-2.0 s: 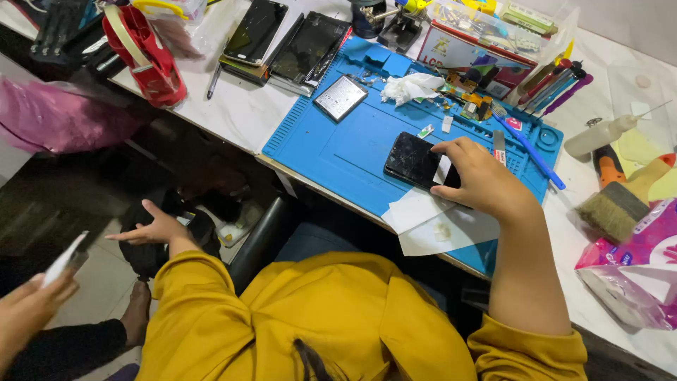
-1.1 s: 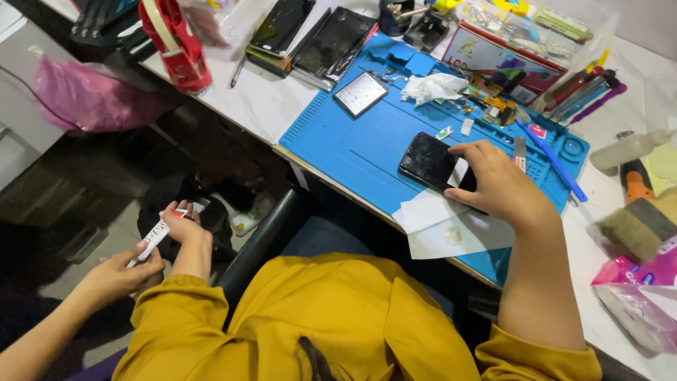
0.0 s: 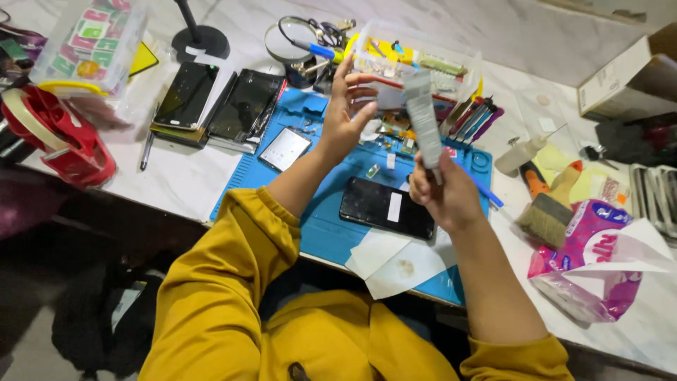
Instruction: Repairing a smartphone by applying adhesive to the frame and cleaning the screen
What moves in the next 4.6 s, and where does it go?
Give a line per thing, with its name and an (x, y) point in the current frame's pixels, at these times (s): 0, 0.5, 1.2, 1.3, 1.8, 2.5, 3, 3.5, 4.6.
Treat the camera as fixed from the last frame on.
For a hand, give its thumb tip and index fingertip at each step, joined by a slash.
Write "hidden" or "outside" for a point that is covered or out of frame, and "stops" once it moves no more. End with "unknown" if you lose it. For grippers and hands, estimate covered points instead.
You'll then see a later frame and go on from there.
white B-7000 glue tube: (423, 119) (391, 132) (390, 124) (385, 123) (370, 117) (394, 127) (350, 95) (163, 105) (255, 125)
left hand: (374, 104)/(352, 57) (402, 140)/(403, 124) (380, 109)/(380, 126) (380, 105)/(383, 121) (365, 96)/(372, 105) (389, 123)/(389, 135) (336, 78)/(340, 93) (124, 95)/(139, 87) (266, 131)/(276, 129)
right hand: (447, 150)/(416, 161) (431, 153)/(400, 185) (432, 150)/(430, 175) (423, 155)/(421, 188) (424, 155)/(428, 179) (437, 146)/(431, 159) (408, 165)/(411, 176) (419, 163)/(425, 175) (410, 169)/(413, 178)

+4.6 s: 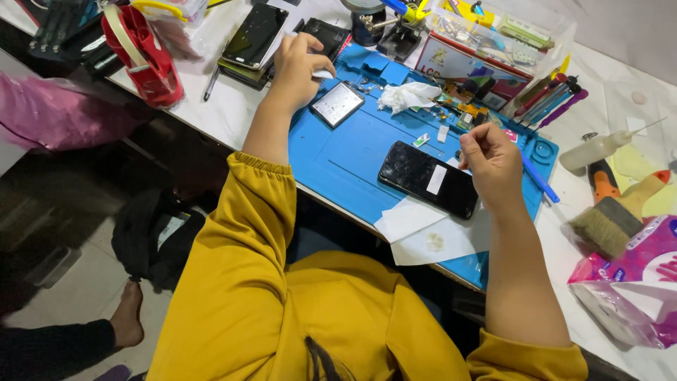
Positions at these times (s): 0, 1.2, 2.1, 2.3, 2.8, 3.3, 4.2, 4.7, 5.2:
white B-7000 glue tube: (315, 72) (297, 52) stops
yellow T-7000 glue tube: hidden hidden hidden hidden (237, 136) (311, 120) (453, 74) (456, 79) (446, 78)
left hand: (325, 80)/(334, 79) (349, 92)/(354, 71) (345, 97)/(350, 78) (344, 97)/(351, 78) (330, 103)/(332, 93) (305, 139)/(314, 115) (446, 62)/(460, 57) (462, 83)/(451, 70) (455, 72)/(441, 67)
right hand: (464, 137)/(466, 147) (441, 155)/(443, 158) (432, 161)/(434, 161) (433, 160)/(435, 161) (439, 159)/(440, 158) (437, 158)/(439, 151) (497, 117)/(475, 148) (501, 123)/(484, 153) (470, 127)/(468, 139)

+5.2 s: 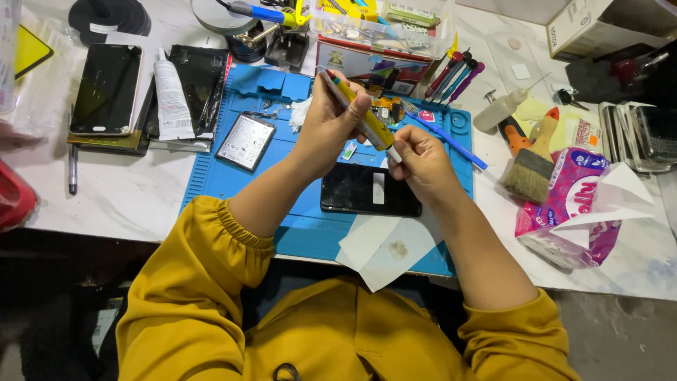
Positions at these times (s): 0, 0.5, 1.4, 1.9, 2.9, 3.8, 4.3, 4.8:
yellow T-7000 glue tube: (360, 112) (358, 105) (358, 108) (347, 100) (315, 98) (310, 104) (305, 111) (299, 110)
black smartphone with white sticker: (370, 190) (370, 190) (370, 190) (370, 190) (368, 189) (381, 180) stops
small white glue cap: (395, 155) (395, 138) (392, 150) (414, 140) hidden hidden hidden hidden
left hand: (364, 97)/(346, 89) (360, 92)/(339, 85) (366, 102)/(347, 85) (344, 83)/(336, 80) (331, 75)/(321, 66) (331, 77)/(326, 69) (337, 84)/(329, 71) (337, 84)/(328, 71)
right hand: (394, 139)/(396, 148) (393, 143)/(408, 135) (397, 138)/(390, 143) (409, 141)/(422, 153) (353, 222)/(350, 161) (370, 202)/(373, 153) (367, 208)/(369, 151) (368, 208)/(373, 157)

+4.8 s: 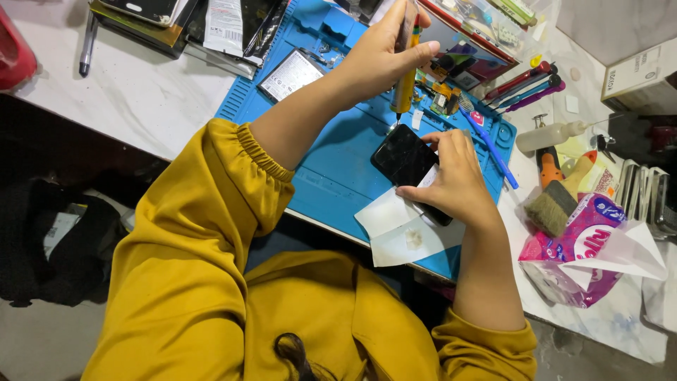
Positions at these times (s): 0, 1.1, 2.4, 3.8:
yellow T-7000 glue tube: (406, 64) (409, 70) (411, 69) (417, 85)
black smartphone with white sticker: (416, 169) (410, 178) (423, 183) (416, 189)
left hand: (439, 49)/(427, 31) (435, 53)/(426, 36) (440, 52)/(432, 34) (441, 72)/(424, 61)
right hand: (401, 191)/(423, 142) (383, 180)/(402, 130) (393, 191)/(413, 137) (411, 186)/(434, 128)

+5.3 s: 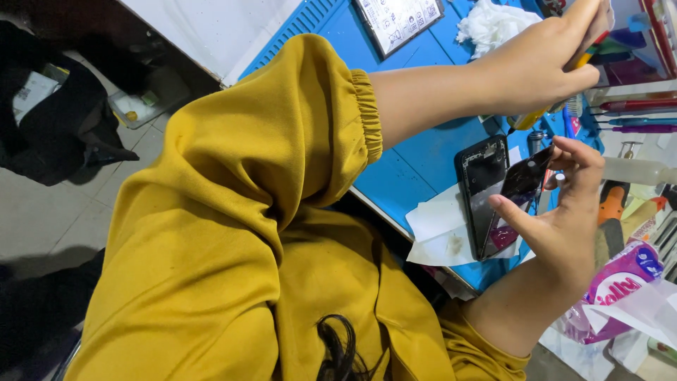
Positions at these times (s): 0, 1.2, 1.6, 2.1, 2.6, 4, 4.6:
yellow T-7000 glue tube: (566, 74) (564, 91) stops
left hand: (599, 69)/(599, 39) (601, 79)/(592, 65) (602, 82)/(596, 66) (600, 83)/(603, 57) (601, 82)/(597, 65) (604, 80)/(597, 68) (606, 82)/(589, 76)

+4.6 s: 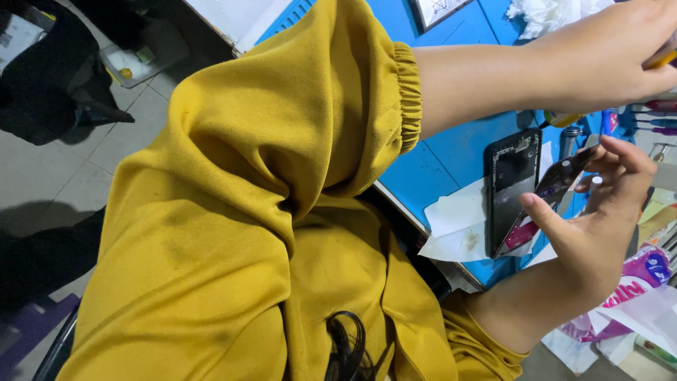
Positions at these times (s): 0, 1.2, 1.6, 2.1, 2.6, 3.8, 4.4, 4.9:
yellow T-7000 glue tube: (624, 81) (620, 85) (609, 87) (605, 86) (602, 88) (596, 96) (603, 86) (595, 95)
left hand: outside/(658, 61) outside/(660, 73) (658, 84)/(640, 74) (658, 83)/(641, 76) (653, 84)/(641, 72) (639, 97)/(665, 51) (648, 90)/(634, 79) (641, 96)/(667, 49)

